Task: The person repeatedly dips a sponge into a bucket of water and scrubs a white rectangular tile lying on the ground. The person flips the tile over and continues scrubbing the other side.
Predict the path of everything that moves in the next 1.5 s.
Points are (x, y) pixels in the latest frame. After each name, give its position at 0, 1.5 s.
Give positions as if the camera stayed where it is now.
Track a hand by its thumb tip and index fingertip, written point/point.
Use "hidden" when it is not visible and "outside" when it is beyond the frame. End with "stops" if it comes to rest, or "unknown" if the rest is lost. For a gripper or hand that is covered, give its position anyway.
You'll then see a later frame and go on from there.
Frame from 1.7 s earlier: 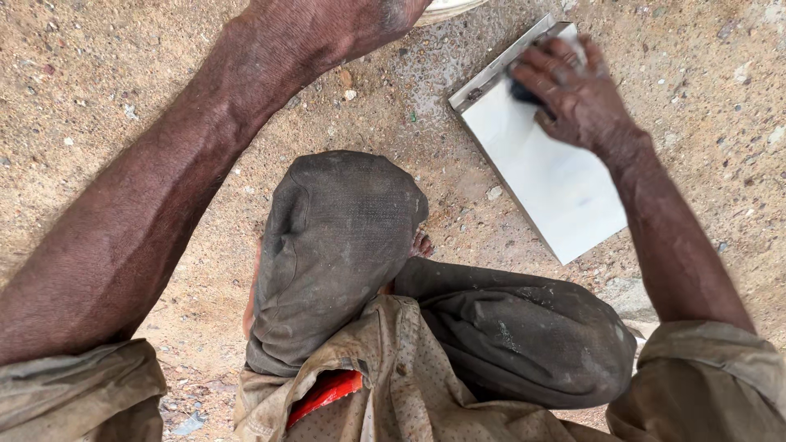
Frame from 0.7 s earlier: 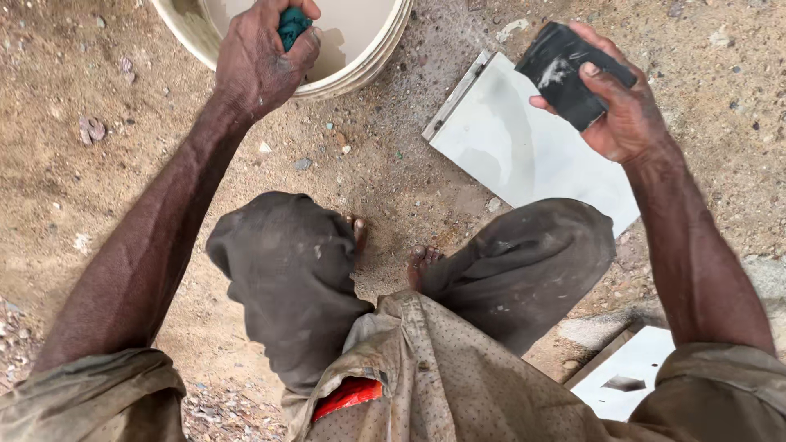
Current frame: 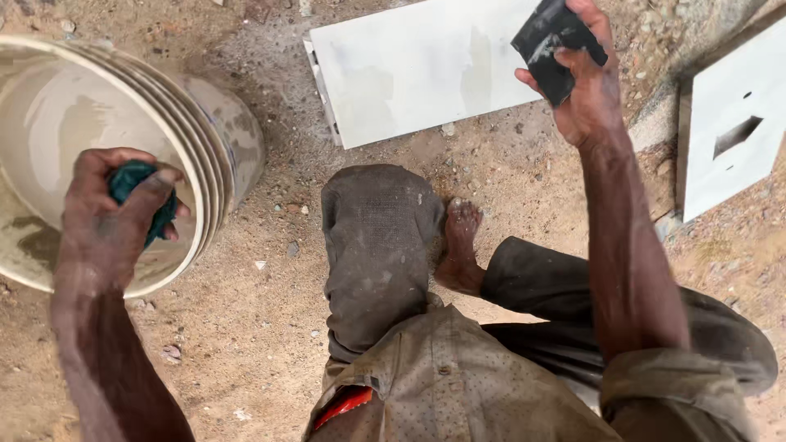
teal sponge cloth: (139, 196) (361, 48)
left hand: (161, 184)/(145, 174) (374, 40)/(381, 19)
right hand: (570, 54)/(584, 4) (515, 69)/(560, 94)

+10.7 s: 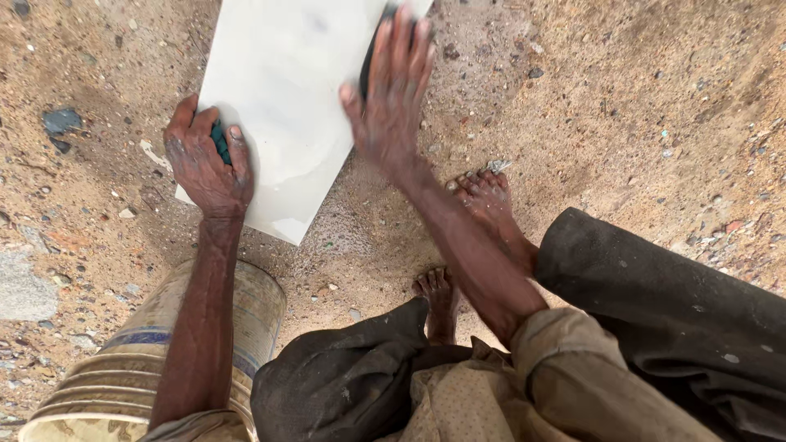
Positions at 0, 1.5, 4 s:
black sanding pad: (381, 55) (377, 131) outside
left hand: (228, 104)/(211, 83) (348, 138)/(331, 127) unknown
right hand: (349, 92)/(383, 34) (387, 166)/(366, 107) (390, 36)/outside

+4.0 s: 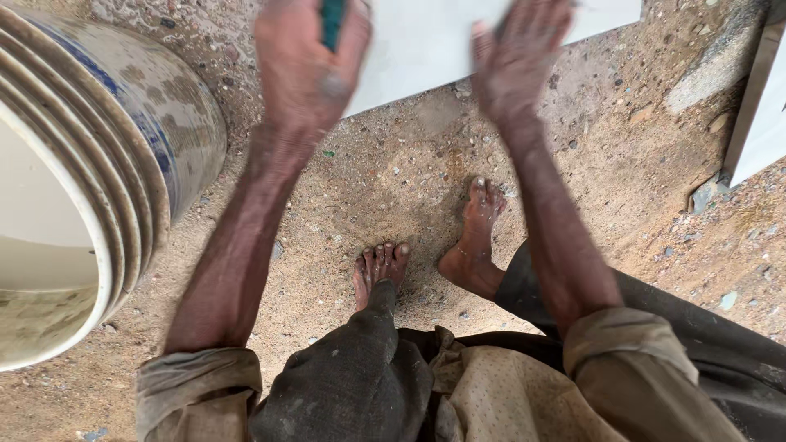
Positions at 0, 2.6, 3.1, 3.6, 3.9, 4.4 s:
teal sponge cloth: hidden (346, 149) (350, 146) (350, 145) (339, 158) (183, 283)
right hand: (476, 44)/outside (317, 46)/(323, 12) (305, 40)/outside (289, 34)/outside outside outside

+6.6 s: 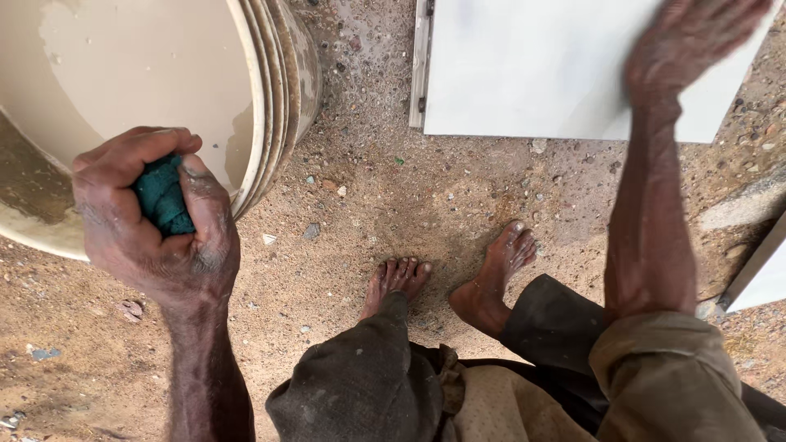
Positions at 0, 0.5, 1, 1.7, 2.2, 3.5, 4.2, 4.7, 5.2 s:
teal sponge cloth: (163, 196) (138, 191) (171, 188) (179, 187) (141, 181) (201, 177) (190, 186) (206, 177) (206, 171)
black sanding pad: hidden hidden hidden outside (645, 6) outside outside outside outside
left hand: (186, 164)/(163, 154) (173, 165)/(149, 159) (187, 158)/(176, 149) (196, 152)/(174, 147) (172, 164)/(136, 150) (221, 152)/(191, 132) (206, 154)/(182, 138) (222, 151)/(190, 126) (223, 151)/(196, 123)

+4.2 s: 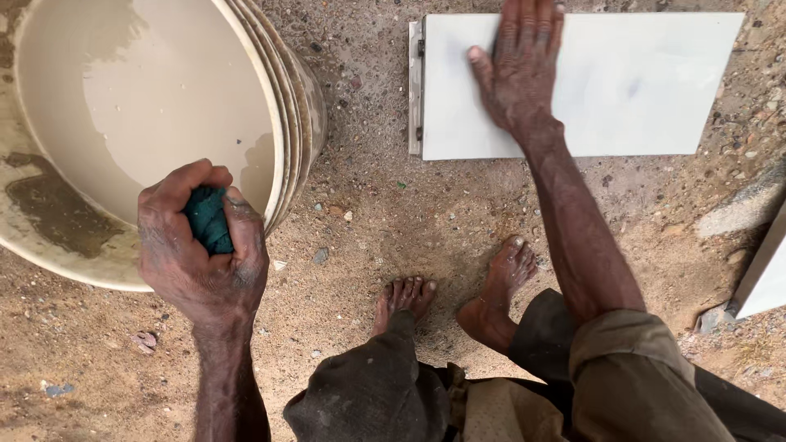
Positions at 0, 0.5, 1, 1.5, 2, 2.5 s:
teal sponge cloth: (209, 219) (224, 209) (223, 204) (210, 207) (170, 227) (141, 243)
black sanding pad: (516, 31) (449, 31) (455, 14) (503, 81) (540, 130) (609, 58)
left hand: (223, 189)/(202, 176) (238, 185)/(211, 165) (239, 185)/(215, 162) (226, 186)/(211, 173) (194, 204)/(174, 197) (171, 224)/(144, 223)
right hand: (484, 37)/outside (406, 111)/(418, 49) (414, 65)/(444, 23) (452, 85)/(498, 39) (495, 101)/(555, 69) (547, 73)/(605, 48)

